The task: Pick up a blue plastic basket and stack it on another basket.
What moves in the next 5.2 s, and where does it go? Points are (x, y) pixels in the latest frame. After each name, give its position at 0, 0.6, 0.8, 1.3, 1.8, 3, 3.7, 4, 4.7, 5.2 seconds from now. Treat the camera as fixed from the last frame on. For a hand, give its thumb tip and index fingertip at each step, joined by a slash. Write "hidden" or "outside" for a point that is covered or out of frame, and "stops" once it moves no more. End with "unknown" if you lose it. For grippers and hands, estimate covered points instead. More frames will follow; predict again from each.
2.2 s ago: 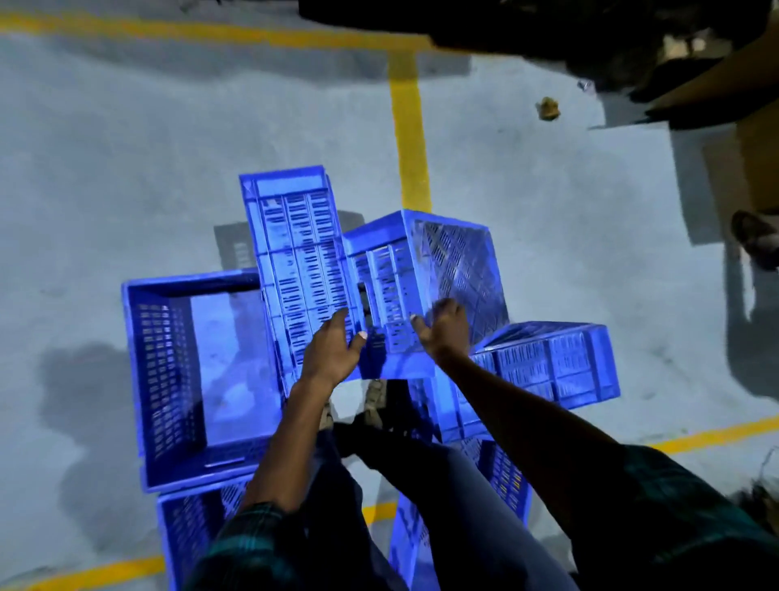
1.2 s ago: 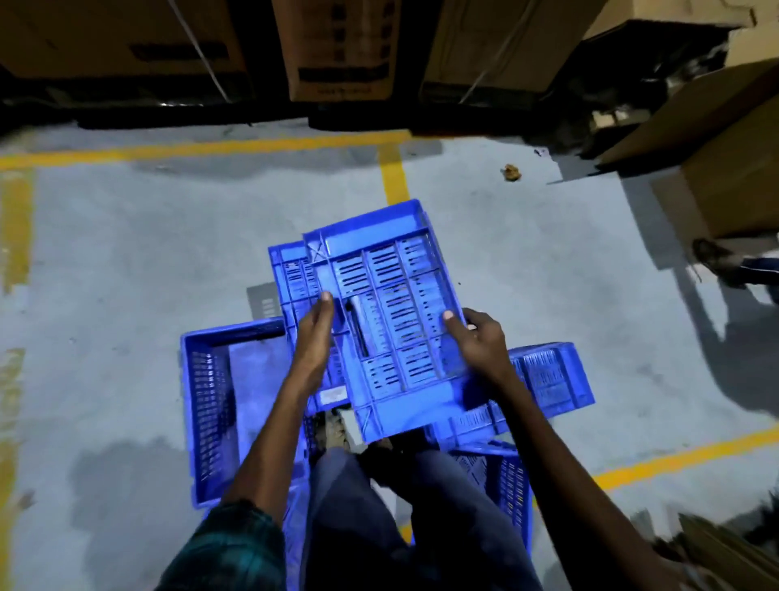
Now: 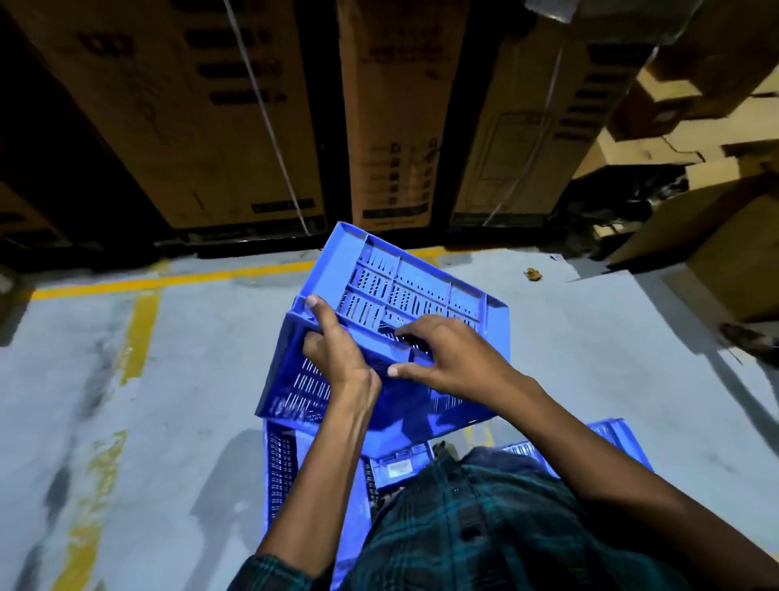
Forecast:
blue plastic basket with lattice bottom: (383, 341) (416, 280) (430, 257) (430, 227) (460, 179) (428, 234) (416, 268) (413, 278) stops
left hand: (319, 298)/(345, 311) (349, 250)/(370, 263) (352, 299)/(378, 313) (345, 315)/(329, 349) (352, 237)/(366, 241) (360, 237)/(360, 248) (366, 269)/(366, 281) (369, 281)/(367, 291) (389, 275)/(384, 276) (389, 308)/(382, 317)
right hand: (389, 372)/(396, 332) (443, 253)/(462, 250) (455, 240)/(464, 232) (524, 170)/(554, 180) (554, 128)/(560, 145) (480, 226)/(489, 232) (456, 258)/(464, 261) (453, 266)/(462, 268) (440, 256)/(449, 260) (426, 296)/(430, 293)

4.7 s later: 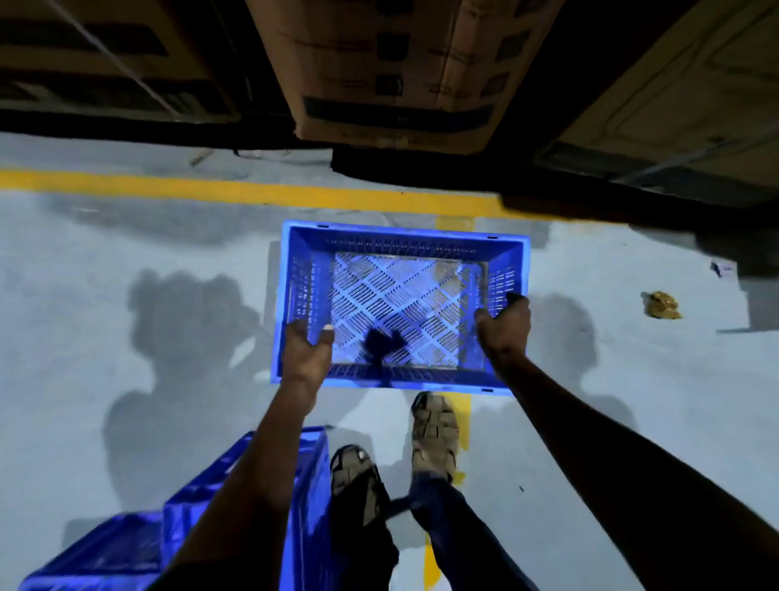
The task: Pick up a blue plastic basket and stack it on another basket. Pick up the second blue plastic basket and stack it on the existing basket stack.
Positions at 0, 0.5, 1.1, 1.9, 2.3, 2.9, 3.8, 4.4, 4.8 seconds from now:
blue plastic basket with lattice bottom: (262, 512) (262, 512) outside outside outside hidden hidden hidden hidden
left hand: (329, 331)/(318, 326) (254, 558)/(244, 546) outside outside outside unknown
right hand: (478, 311)/(498, 307) (393, 485)/(409, 461) (311, 574)/(308, 552) outside outside unknown

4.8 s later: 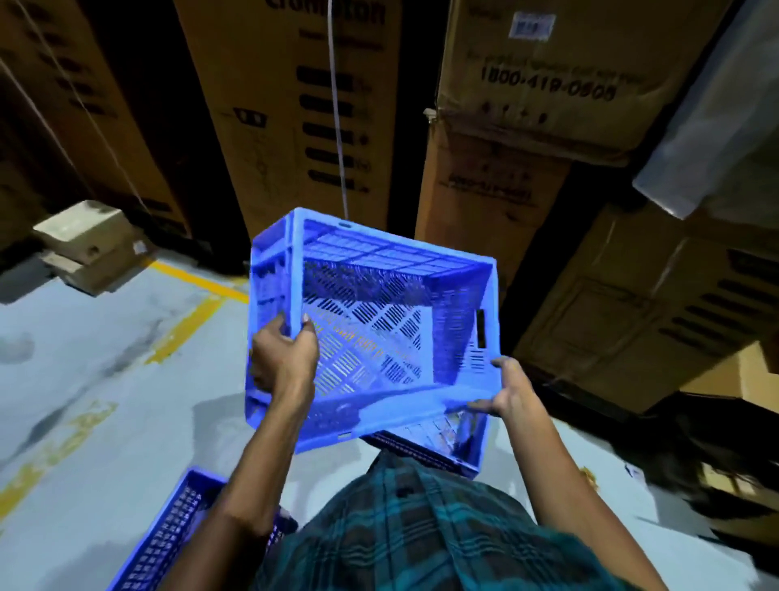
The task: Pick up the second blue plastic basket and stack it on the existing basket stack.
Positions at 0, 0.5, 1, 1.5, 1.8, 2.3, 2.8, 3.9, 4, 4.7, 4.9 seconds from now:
blue plastic basket with lattice bottom: (371, 335) (398, 307) (458, 300) (448, 331) (438, 358) (435, 397) (434, 408) (428, 401) (428, 399) (431, 391) (431, 391)
left hand: (305, 316)/(298, 324) (397, 257)/(374, 236) (402, 231)/(395, 229) (366, 256)/(360, 257) (365, 286)/(361, 290) (376, 342)/(372, 345) (379, 363)/(375, 361) (368, 388)/(359, 380) (366, 393)/(358, 383) (383, 392)/(374, 380) (363, 392)/(357, 379)
right hand: (486, 358)/(484, 367) (517, 345)/(522, 360) (565, 329)/(568, 336) (544, 336)/(549, 336) (518, 357)/(521, 353) (504, 399)/(511, 401) (495, 408)/(505, 407) (476, 437)/(500, 433) (475, 439)/(495, 434) (418, 410)/(427, 405) (417, 396)/(422, 387)

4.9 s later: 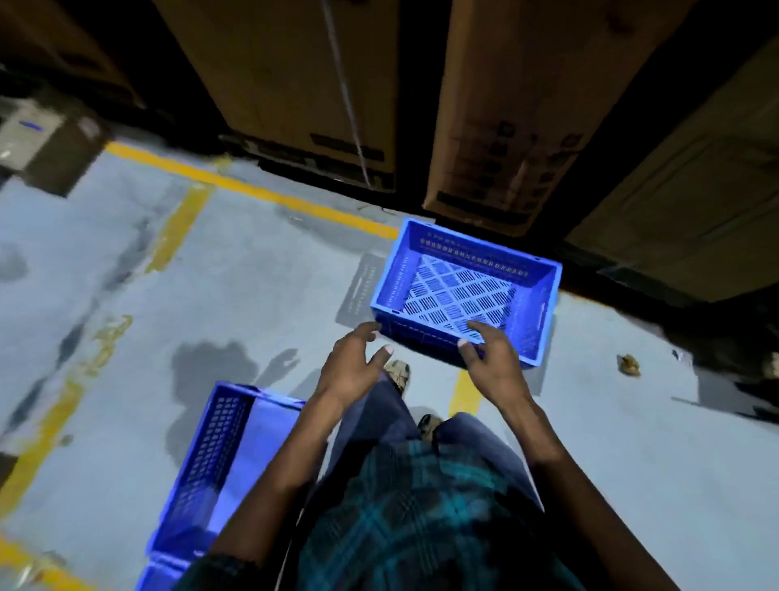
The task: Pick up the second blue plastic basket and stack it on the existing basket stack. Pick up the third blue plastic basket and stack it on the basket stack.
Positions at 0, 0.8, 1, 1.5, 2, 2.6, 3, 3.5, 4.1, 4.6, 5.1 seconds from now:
blue plastic basket with solid bottom: (237, 475) (237, 475) (237, 475) (237, 475) (237, 478) (220, 466) (181, 454) (173, 442) (440, 321) (456, 281) (506, 290)
left hand: (388, 348)/(378, 325) (84, 463)/(89, 445) (72, 486)/(75, 475) (206, 453)/(206, 455) (252, 448)/(250, 448) (212, 469)/(213, 467) (167, 492)/(169, 481) (181, 465)/(184, 450) (320, 367)/(261, 350) (331, 261)/(306, 267) (379, 214)/(363, 237)
right hand: (461, 344)/(466, 327) (234, 389)/(238, 375) (205, 403)/(211, 390) (246, 405)/(249, 391) (269, 406)/(272, 395) (227, 445)/(236, 436) (188, 458)/(193, 436) (265, 472)/(268, 447) (612, 541)/(633, 512) (577, 416)/(588, 396) (684, 382)/(681, 364)

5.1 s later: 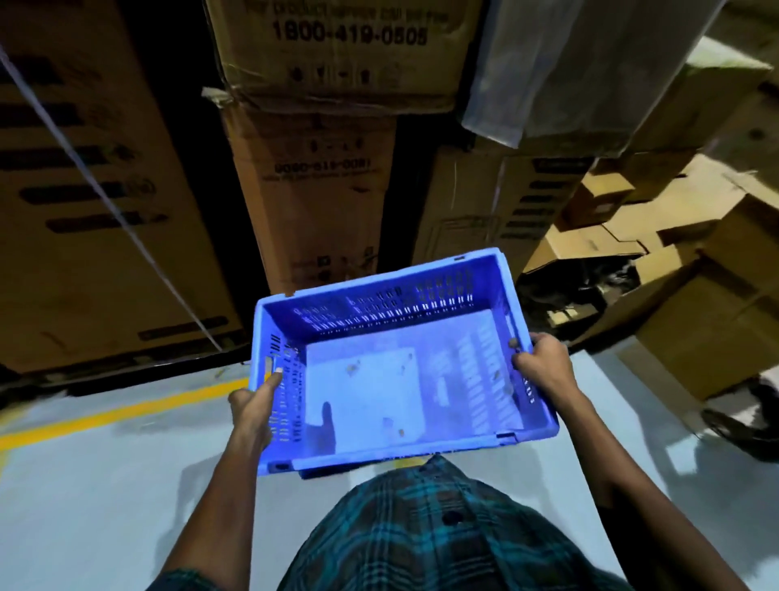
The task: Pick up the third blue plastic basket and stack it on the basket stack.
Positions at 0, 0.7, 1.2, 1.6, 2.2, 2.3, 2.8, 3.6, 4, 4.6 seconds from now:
blue plastic basket with solid bottom: (399, 366) (384, 324) (372, 351) (368, 386) (358, 367) (358, 366) (356, 370) (359, 385) (356, 370) (356, 370)
left hand: (277, 366)/(267, 393) (302, 314)/(302, 330) (279, 322)/(278, 335) (286, 355)/(279, 372) (291, 352)/(289, 357) (292, 359)/(282, 359) (297, 392)/(281, 395) (304, 406)/(290, 415) (332, 399)/(318, 409) (386, 386)/(387, 382)
right hand: (515, 357)/(508, 349) (498, 310)/(500, 307) (460, 305)/(459, 314) unknown

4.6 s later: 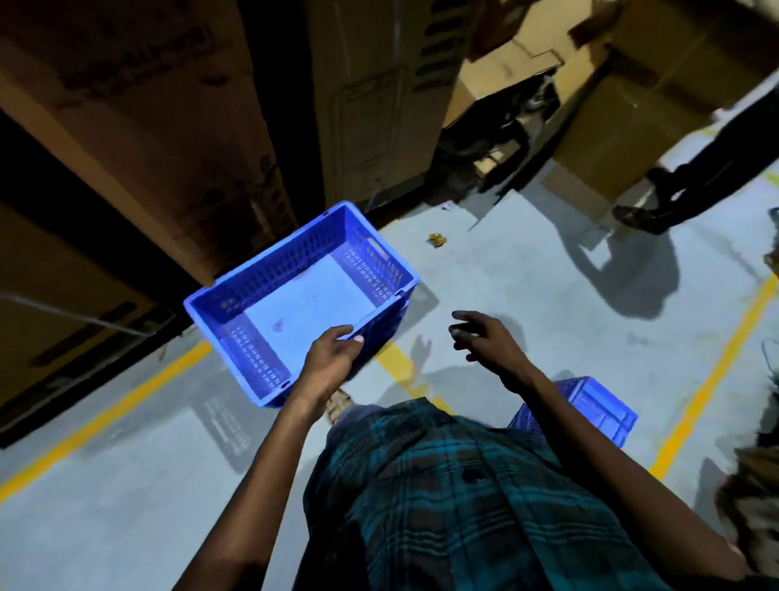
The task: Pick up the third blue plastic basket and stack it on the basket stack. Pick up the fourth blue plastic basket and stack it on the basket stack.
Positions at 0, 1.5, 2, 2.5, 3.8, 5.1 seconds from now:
blue plastic basket with lattice bottom: (584, 414) (584, 414) (520, 437) (507, 404) (525, 345) (416, 267)
left hand: (359, 336)/(357, 327) (618, 428)/(610, 420) (562, 473)/(552, 467) (555, 426)/(550, 424) (724, 533)/(670, 474) (513, 362)/(452, 405)
right hand: (456, 331)/(453, 317) (624, 554)/(624, 553) (561, 517)/(564, 527) (555, 460)/(557, 469) (764, 543)/outside (569, 393)/(563, 394)

